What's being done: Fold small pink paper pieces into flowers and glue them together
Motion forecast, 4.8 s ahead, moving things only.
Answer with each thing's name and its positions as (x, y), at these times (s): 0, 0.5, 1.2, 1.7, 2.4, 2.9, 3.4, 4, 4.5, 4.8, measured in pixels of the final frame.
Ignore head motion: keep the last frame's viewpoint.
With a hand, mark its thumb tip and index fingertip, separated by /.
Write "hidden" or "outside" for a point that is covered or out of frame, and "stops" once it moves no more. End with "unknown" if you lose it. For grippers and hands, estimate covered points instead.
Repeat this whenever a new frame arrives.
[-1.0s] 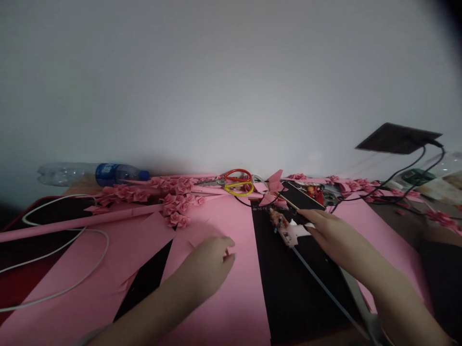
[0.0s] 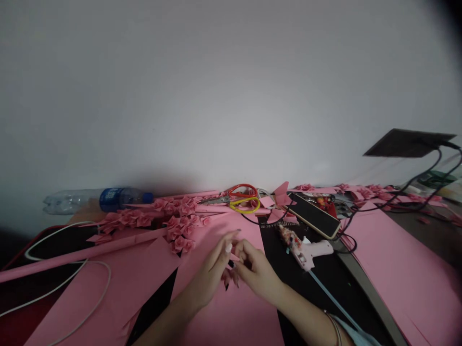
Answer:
small folded pink paper piece: (233, 259) (230, 248) (234, 247) (234, 248) (237, 247) (231, 245) (229, 243) (233, 247) (232, 258) (232, 258)
left hand: (231, 243)/(238, 233) (227, 243)/(230, 248) (238, 242)/(236, 254) (233, 245)/(235, 248) (235, 247)/(226, 239) (234, 243)/(234, 242) (231, 240)/(231, 234) (237, 249)/(231, 241) (240, 261)/(234, 257) (242, 263)/(235, 261)
right hand: (231, 261)/(237, 261) (235, 248)/(238, 247) (236, 247)/(232, 247) (239, 251)/(230, 245) (242, 246)/(233, 242) (239, 245)/(231, 246) (240, 252)/(225, 235) (239, 244)/(234, 241) (235, 248)/(245, 265) (234, 250)/(246, 266)

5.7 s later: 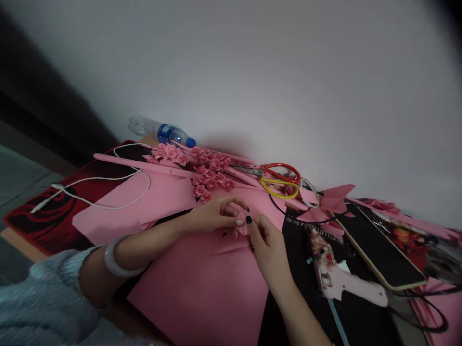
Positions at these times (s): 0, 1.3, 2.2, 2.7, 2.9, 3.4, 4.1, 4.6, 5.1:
left hand: (249, 223)/(247, 213) (236, 213)/(246, 210) (242, 200)/(240, 207) (248, 218)/(232, 230) (247, 220)/(233, 233) (247, 227)/(238, 237) (248, 230)/(237, 238) (248, 226)/(235, 236) (246, 222)/(234, 225)
right hand: (249, 219)/(252, 237) (247, 222)/(249, 240) (248, 223)/(246, 240) (247, 222)/(247, 240) (248, 222)/(248, 240) (248, 222)/(249, 240) (248, 221)/(249, 240) (240, 230)/(251, 242) (244, 224)/(250, 238)

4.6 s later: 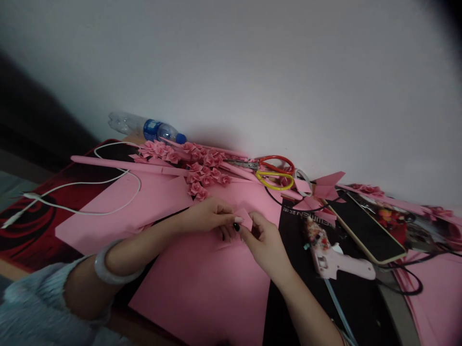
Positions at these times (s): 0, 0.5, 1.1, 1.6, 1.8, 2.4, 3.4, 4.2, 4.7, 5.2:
left hand: (248, 220)/(236, 231) (246, 217)/(234, 221) (245, 216)/(237, 220) (245, 213)/(237, 219) (246, 215)/(238, 221) (247, 217)/(239, 224) (247, 216)/(239, 224) (245, 217)/(234, 223) (249, 214)/(231, 218) (248, 219)/(231, 224)
right hand: (240, 225)/(251, 235) (243, 219)/(250, 231) (244, 218)/(250, 230) (243, 219)/(248, 231) (242, 220)/(249, 232) (241, 222)/(249, 234) (245, 216)/(246, 232) (248, 215)/(247, 230) (254, 216)/(257, 223) (250, 215)/(250, 221)

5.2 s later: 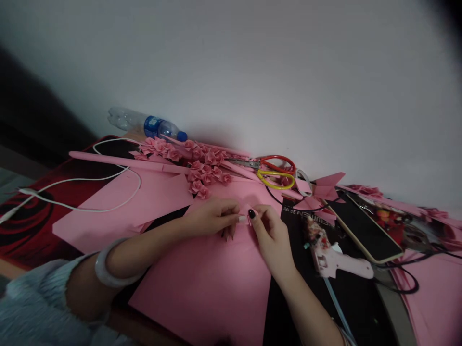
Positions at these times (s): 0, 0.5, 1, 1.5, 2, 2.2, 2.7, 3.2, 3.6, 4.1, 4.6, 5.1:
left hand: (250, 217)/(232, 222) (245, 218)/(237, 219) (248, 218)/(237, 221) (247, 217)/(238, 224) (252, 222)/(237, 228) (251, 225)/(239, 232) (250, 225)/(233, 232) (243, 220)/(229, 232) (244, 218)/(236, 236) (242, 206)/(233, 218) (238, 208)/(234, 217) (241, 213)/(234, 225)
right hand: (252, 213)/(252, 219) (253, 210)/(254, 228) (253, 211)/(252, 228) (252, 212)/(250, 229) (252, 212)/(250, 232) (249, 215)/(251, 235) (250, 216)/(255, 237) (260, 216)/(259, 227) (246, 218)/(246, 233) (256, 213)/(255, 230) (254, 215)/(252, 214) (249, 218)/(251, 213)

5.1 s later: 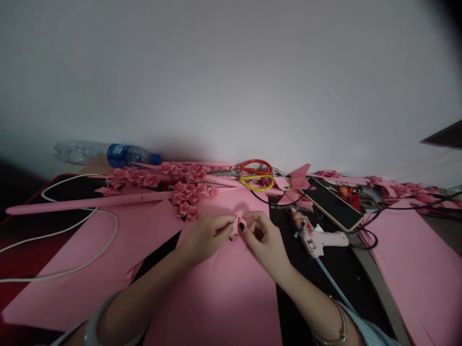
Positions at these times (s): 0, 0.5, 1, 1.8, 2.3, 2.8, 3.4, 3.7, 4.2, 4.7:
small folded pink paper piece: (238, 225) (238, 225) (239, 223) (242, 222) (239, 225) (234, 224) (232, 222) (232, 222) (238, 233) (238, 234)
left hand: (234, 224)/(230, 237) (235, 224)/(228, 240) (236, 223)/(233, 238) (235, 224)/(241, 227) (243, 230)/(244, 234) (240, 221)/(241, 227) (242, 218)/(238, 226) (242, 219)/(238, 225) (243, 233)/(235, 240) (241, 234)/(238, 242)
right hand: (243, 227)/(243, 221) (246, 230)/(243, 221) (244, 231)/(244, 222) (249, 224)/(244, 218) (251, 226)/(242, 221) (247, 228)/(236, 218) (244, 233)/(232, 213) (246, 233)/(233, 215) (244, 223)/(251, 239) (244, 224)/(252, 241)

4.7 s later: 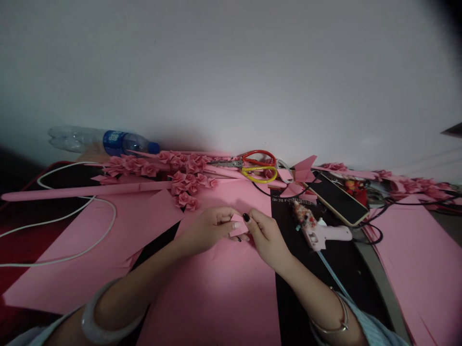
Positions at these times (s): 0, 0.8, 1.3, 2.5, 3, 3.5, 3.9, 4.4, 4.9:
small folded pink paper piece: (239, 226) (240, 220) (239, 220) (241, 215) (241, 215) (240, 216) (239, 217) (238, 218) (238, 222)
left hand: (242, 226)/(238, 233) (241, 221)/(245, 219) (237, 219)/(246, 213) (235, 217)/(244, 210) (234, 216)/(245, 212) (233, 218)/(247, 210) (230, 214)/(245, 210) (231, 202)/(237, 214) (242, 214)/(230, 232)
right hand: (245, 216)/(253, 233) (248, 213)/(255, 230) (247, 216)/(254, 229) (245, 217)/(249, 231) (244, 219)/(248, 232) (242, 221)/(246, 234) (240, 224)/(246, 237) (242, 217)/(247, 234) (240, 220)/(244, 235)

